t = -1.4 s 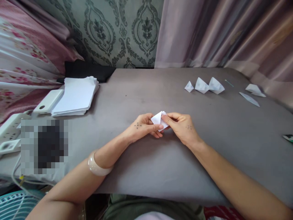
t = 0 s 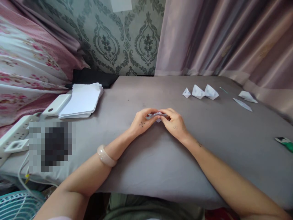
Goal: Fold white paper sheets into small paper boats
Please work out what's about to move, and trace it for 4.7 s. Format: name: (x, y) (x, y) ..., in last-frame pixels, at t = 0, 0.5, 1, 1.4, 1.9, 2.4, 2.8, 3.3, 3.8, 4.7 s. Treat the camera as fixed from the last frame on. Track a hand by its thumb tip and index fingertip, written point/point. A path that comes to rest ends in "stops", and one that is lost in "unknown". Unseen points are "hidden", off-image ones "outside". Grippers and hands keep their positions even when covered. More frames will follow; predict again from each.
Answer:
left hand: (159, 116)/(159, 113) (158, 115)/(158, 115) (149, 119)/(154, 118) (149, 120)/(158, 122) (158, 125)/(156, 124) (157, 123)/(156, 123) (156, 116)/(154, 110) (158, 115)/(156, 117) (156, 113)/(153, 115) (153, 110)/(155, 116)
right hand: (160, 115)/(157, 112) (162, 116)/(159, 115) (168, 120)/(167, 114) (171, 120)/(162, 117) (165, 125)/(166, 124) (162, 125)/(161, 125) (163, 121)/(163, 117) (160, 122)/(158, 126) (157, 127)/(157, 129) (157, 126)/(157, 131)

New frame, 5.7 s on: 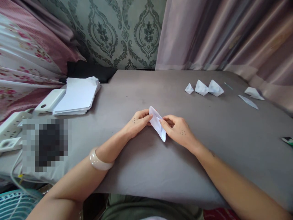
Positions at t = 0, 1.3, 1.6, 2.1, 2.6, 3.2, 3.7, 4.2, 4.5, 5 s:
white paper boat: (157, 123) (157, 127) (156, 125) (154, 124) (154, 123) (154, 121) (154, 113) (179, 88) stops
left hand: (156, 116)/(160, 115) (153, 122)/(153, 124) (154, 122)/(153, 122) (151, 122)/(153, 121) (156, 116)/(153, 119) (153, 116)/(152, 118) (148, 103)/(147, 108) (143, 100)/(146, 107) (145, 101)/(147, 108) (147, 106)/(148, 111)
right hand: (160, 121)/(159, 122) (160, 123)/(160, 127) (159, 121)/(161, 124) (156, 138)/(154, 138) (157, 135)/(155, 137) (156, 135)/(155, 133) (162, 125)/(161, 129) (182, 94)/(181, 97) (181, 94)/(181, 92) (187, 102)/(186, 96)

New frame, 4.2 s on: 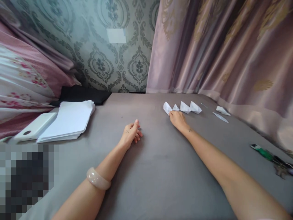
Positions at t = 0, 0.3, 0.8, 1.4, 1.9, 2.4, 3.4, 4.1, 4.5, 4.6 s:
left hand: (138, 121)/(141, 127) (140, 121)/(142, 128) (141, 126)/(142, 131) (143, 131)/(144, 133) (128, 137)/(131, 137) (83, 114)/(81, 115) unknown
right hand: (170, 114)/(170, 116) (170, 114)/(169, 111) (175, 120)/(174, 115) (184, 122)/(183, 116) (152, 135)/(149, 135) stops

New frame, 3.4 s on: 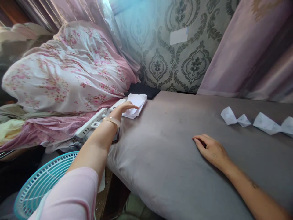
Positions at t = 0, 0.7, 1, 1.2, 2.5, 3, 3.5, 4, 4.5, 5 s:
white paper sheet: hidden hidden hidden hidden (109, 88) (145, 124) (190, 148) (191, 151) (190, 151) (188, 152)
right hand: (195, 140)/(192, 140) (195, 139)/(192, 140) (196, 139)/(192, 140) (196, 139)/(192, 140) (135, 104)/(137, 101) (166, 110)/(162, 118) (194, 129)/(191, 129) (195, 128)/(194, 131) (201, 129)/(203, 128) (206, 130)/(204, 130)

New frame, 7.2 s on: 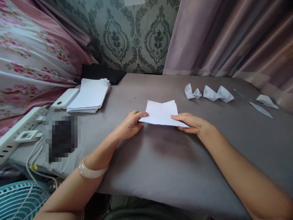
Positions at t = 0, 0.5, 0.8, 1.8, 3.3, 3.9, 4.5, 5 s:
white paper sheet: (162, 114) (160, 116) (159, 112) (158, 114) (166, 113) (164, 127) stops
right hand: (169, 118)/(170, 118) (184, 119)/(179, 114) (172, 116)/(171, 114) (168, 119)/(159, 115) (181, 104)/(177, 105) (172, 128)/(167, 120) (166, 126)/(158, 119) (174, 129)/(165, 129)

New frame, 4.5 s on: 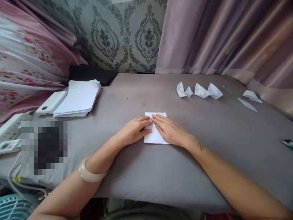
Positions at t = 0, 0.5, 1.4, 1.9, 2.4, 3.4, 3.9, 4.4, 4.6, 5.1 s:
white paper sheet: (156, 128) (157, 128) (157, 126) (155, 120) (156, 119) (156, 116) (156, 116) (151, 116) (156, 116) (156, 115)
left hand: (152, 130)/(154, 124) (142, 132)/(150, 132) (137, 130)/(150, 126) (142, 123)/(150, 120) (145, 125)/(148, 125) (148, 117)/(144, 121) (148, 118)/(143, 121) (148, 118)/(152, 120) (151, 119)/(152, 119) (148, 122)/(151, 116)
right hand: (158, 126)/(151, 119) (167, 129)/(158, 128) (169, 127)/(161, 125) (169, 122)/(159, 118) (170, 131)/(162, 125) (163, 116)/(169, 123) (162, 117)/(168, 123) (162, 119)/(155, 117) (160, 122)/(151, 119) (154, 134)/(153, 121)

